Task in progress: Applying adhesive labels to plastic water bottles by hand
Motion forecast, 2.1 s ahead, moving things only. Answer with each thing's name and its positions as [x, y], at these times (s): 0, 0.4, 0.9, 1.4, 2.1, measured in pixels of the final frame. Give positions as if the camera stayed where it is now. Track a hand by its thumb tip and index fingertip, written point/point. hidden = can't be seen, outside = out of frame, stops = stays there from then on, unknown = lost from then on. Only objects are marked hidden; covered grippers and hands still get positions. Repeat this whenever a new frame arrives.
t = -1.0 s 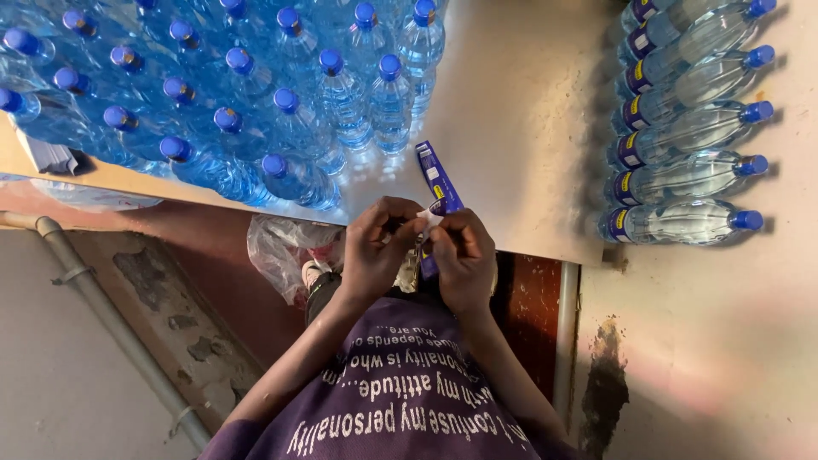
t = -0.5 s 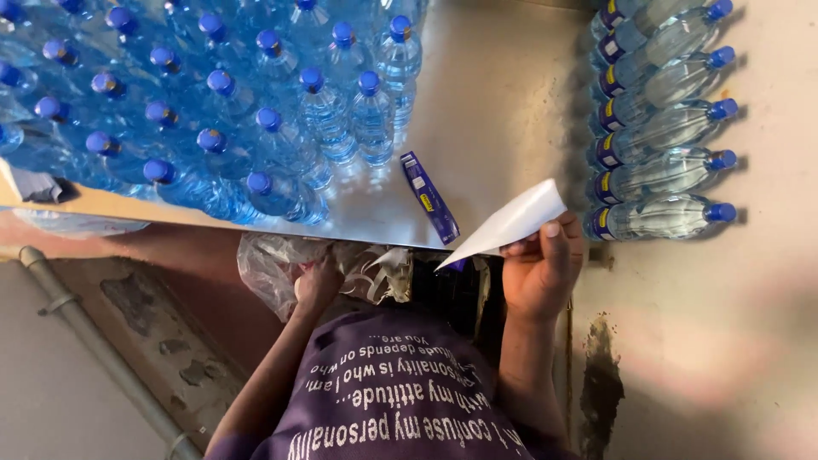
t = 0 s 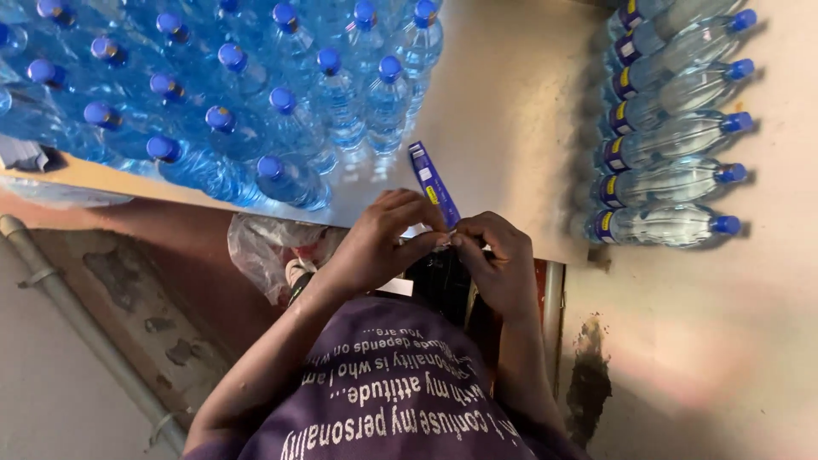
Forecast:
purple adhesive bottle label: [432, 253] [436, 238] [307, 196] [431, 164] [548, 245]
white label backing paper: [399, 285] [431, 242] [401, 263] hidden hidden
clear water bottle with blue cap: [387, 110] [387, 110] [387, 110] [387, 110] [463, 113]
left hand: [449, 244]/[447, 231] [441, 230]/[431, 231] [248, 181]/[231, 184] [438, 252]/[428, 199] [482, 130]/[455, 103]
right hand: [452, 231]/[451, 230] [449, 222]/[447, 218] [403, 279]/[403, 271] [443, 226]/[459, 218] [586, 287]/[588, 280]

